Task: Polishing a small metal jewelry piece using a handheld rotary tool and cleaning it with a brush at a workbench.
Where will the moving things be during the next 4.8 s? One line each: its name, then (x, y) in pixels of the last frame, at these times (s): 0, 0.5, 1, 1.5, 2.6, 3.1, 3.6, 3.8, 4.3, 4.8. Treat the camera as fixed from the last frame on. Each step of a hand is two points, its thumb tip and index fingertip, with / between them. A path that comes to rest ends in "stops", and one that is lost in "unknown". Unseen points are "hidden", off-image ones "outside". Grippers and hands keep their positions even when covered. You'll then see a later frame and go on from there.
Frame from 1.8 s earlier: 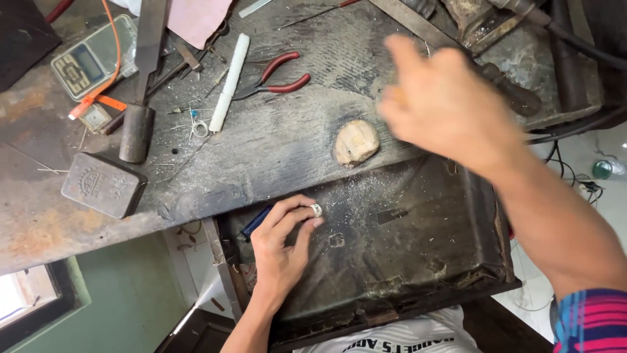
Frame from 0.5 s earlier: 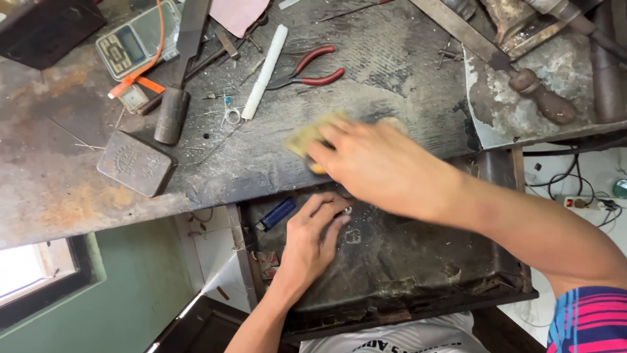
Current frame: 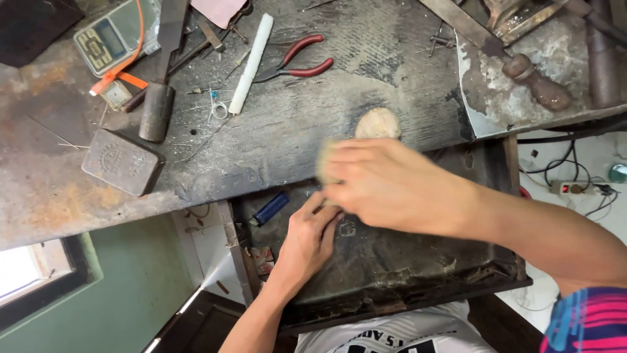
silver ring: (325, 196) (313, 191) (281, 188) (318, 191) (350, 195) (359, 197) (356, 189) (358, 183) (360, 161) (357, 170)
small yellow-handled brush: (328, 163) (346, 265) (331, 181) (376, 177) (406, 192) (409, 186) (386, 240) (385, 230) stops
silver rotary tool handpiece: (570, 4) (570, 4) (570, 4) (570, 4) (570, 4) (570, 4) (570, 4) (570, 4) (570, 4) outside
blue lighter: (269, 209) (269, 209) (270, 217) (270, 224) stops
left hand: (338, 212)/(343, 214) (314, 194)/(317, 183) (281, 194)/(283, 194) (315, 198)/(323, 183) (355, 200)/(356, 176) (360, 198)/(358, 172) (367, 188)/(361, 168) (366, 181)/(361, 164) (372, 166)/(351, 142) (373, 184)/(341, 151)
right hand: (348, 191)/(345, 196) (364, 268)/(366, 267) (346, 189)/(354, 193) (414, 182)/(395, 176) (436, 200)/(447, 180) (453, 180)/(459, 171) (405, 242)/(393, 212) (419, 214)/(400, 202) (396, 207)/(396, 199) outside

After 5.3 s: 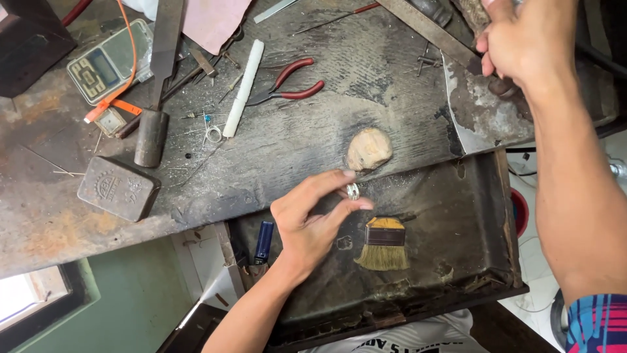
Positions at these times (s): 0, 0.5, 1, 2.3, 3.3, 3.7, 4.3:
silver ring: (353, 191) (341, 163) (333, 141) (351, 134) (368, 131) stops
silver rotary tool handpiece: (508, 82) (509, 158) (518, 153) (489, 88) (475, 98) (473, 101) (472, 110)
left hand: (371, 205)/(352, 178) (352, 167)/(344, 151) (242, 93)/(234, 89) (357, 132)/(361, 115) (369, 131)/(370, 119) (370, 129)/(365, 137) (369, 131)/(361, 137)
right hand: outside/(486, 11) (497, 154)/(531, 145) (493, 163)/(520, 139) (471, 96)/(498, 77) (454, 110)/(482, 84) (446, 119)/(483, 96) (445, 125)/(485, 100)

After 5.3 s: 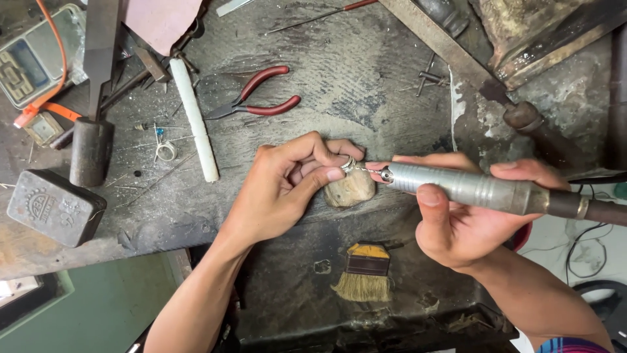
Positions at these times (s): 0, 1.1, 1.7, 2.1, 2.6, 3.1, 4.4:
right hand: (428, 188)/(492, 162) (421, 191)/(484, 168) (423, 192)/(494, 168) (420, 191)/(482, 171) (421, 194)/(488, 167) (405, 189)/(474, 168) (402, 190)/(463, 173)

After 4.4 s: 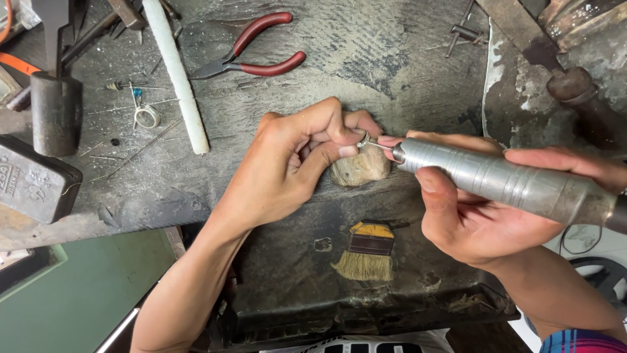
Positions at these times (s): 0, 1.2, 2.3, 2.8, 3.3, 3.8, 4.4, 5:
silver rotary tool handpiece: (492, 179) (491, 182) (511, 204) (490, 201) (478, 208) (479, 210) (481, 196) (483, 195)
right hand: (426, 170)/(506, 152) (417, 173)/(493, 150) (475, 204)/(519, 183) (452, 186)/(502, 168) (416, 191)/(458, 188) (405, 186)/(439, 157) (417, 182)/(453, 151) (418, 181)/(444, 143)

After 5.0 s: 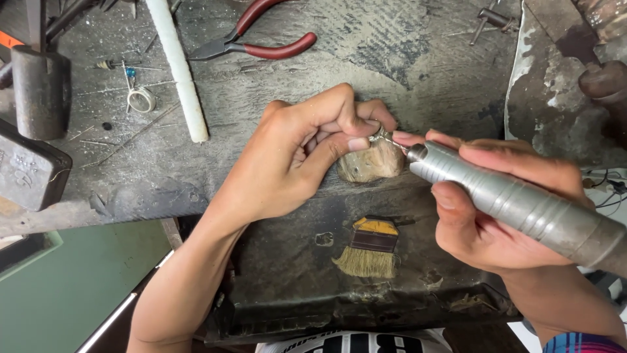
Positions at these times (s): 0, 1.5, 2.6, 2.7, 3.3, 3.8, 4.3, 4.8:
silver ring: (377, 133) (377, 139) (379, 136) (378, 137) (380, 140) (376, 132) (368, 111) (369, 112)
silver rotary tool handpiece: (507, 200) (507, 193) (511, 191) (511, 195) (512, 195) (521, 205) (534, 190) (533, 184)
left hand: (368, 132)/(345, 147) (373, 138)/(347, 153) (374, 138)/(347, 151) (374, 137)/(348, 150) (375, 140)/(347, 153) (371, 139)/(389, 118) (360, 118)/(375, 95) (360, 111)/(365, 97)
right hand: (435, 181)/(466, 141) (418, 172)/(464, 137) (418, 167)/(465, 135) (417, 175)/(459, 140) (418, 175)/(456, 142) (442, 190)/(473, 150) (460, 172)/(496, 138) (465, 165)/(497, 133)

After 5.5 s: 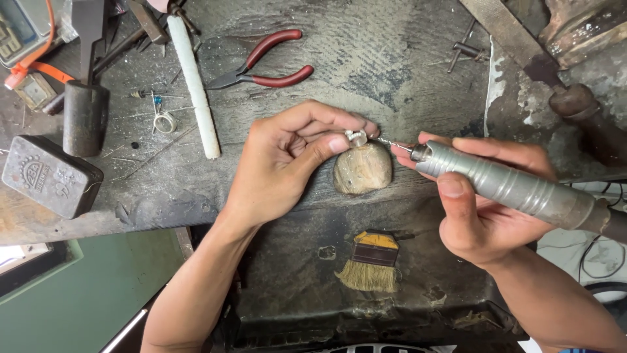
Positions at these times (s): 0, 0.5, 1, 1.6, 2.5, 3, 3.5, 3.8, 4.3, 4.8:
silver ring: (357, 137) (356, 138) (355, 143) (349, 137) (339, 143) (339, 143) (339, 143) (339, 143) (360, 145) (365, 144)
silver rotary tool handpiece: (505, 185) (504, 181) (500, 173) (501, 166) (505, 167) (496, 172) (482, 184) (517, 167) (532, 148) (497, 184)
white wax candle stick: (194, 86) (194, 86) (194, 86) (194, 86) (194, 86) (280, 121) (351, 161) (243, 99) (196, 80) (196, 80)
left hand: (350, 139)/(361, 127) (353, 149)/(351, 122) (355, 160)/(347, 124) (348, 149)/(343, 118) (144, 122)/(127, 106) (276, 142)/(276, 99) (348, 174)/(354, 138) (329, 159)/(342, 121) (352, 151)/(367, 122) (356, 153)/(363, 152)
right hand: (445, 173)/(469, 143) (445, 168)/(468, 142) (448, 160)/(466, 135) (446, 161)/(463, 130) (447, 162)/(465, 133) (445, 176)/(456, 140) (427, 189)/(438, 154) (465, 164)/(486, 132) (488, 150)/(519, 118) (451, 181)/(482, 152)

